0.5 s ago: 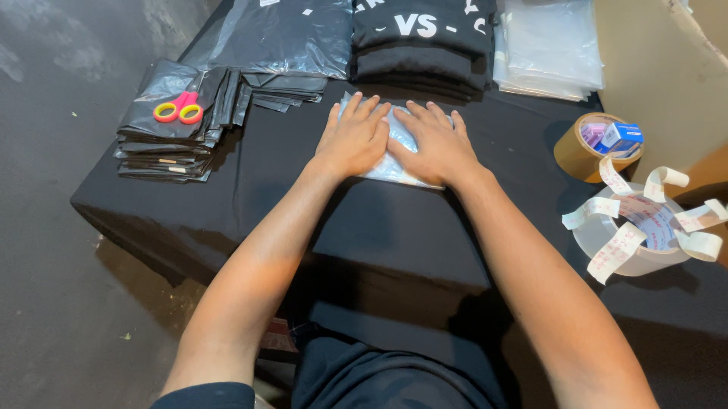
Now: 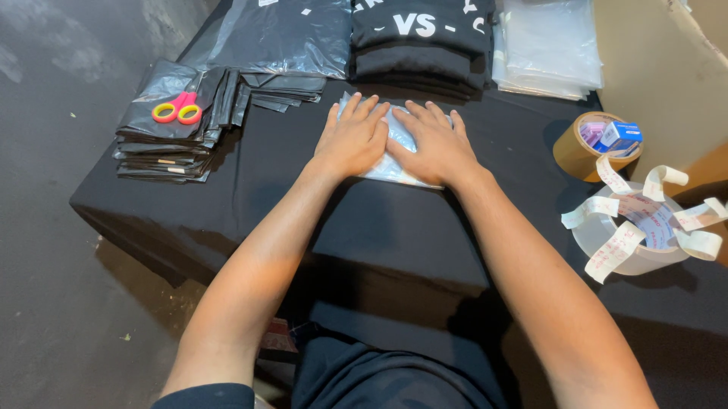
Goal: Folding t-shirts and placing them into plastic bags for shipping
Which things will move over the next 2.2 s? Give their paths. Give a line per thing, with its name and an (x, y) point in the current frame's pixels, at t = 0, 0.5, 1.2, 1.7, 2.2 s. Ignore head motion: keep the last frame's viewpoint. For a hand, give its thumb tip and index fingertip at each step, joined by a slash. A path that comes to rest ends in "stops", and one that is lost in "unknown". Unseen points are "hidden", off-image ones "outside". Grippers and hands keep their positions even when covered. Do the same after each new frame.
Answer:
folded clear plastic bag: (395, 144) (394, 144) (394, 146) (404, 149) (557, 14)
left hand: (382, 121)/(386, 107) (381, 122)/(386, 106) (382, 124)/(387, 106) (384, 118)/(395, 93) (316, 79)/(321, 57)
right hand: (384, 141)/(394, 113) (382, 141)/(394, 113) (384, 143)/(395, 114) (415, 125)/(416, 99) (604, 4)/outside

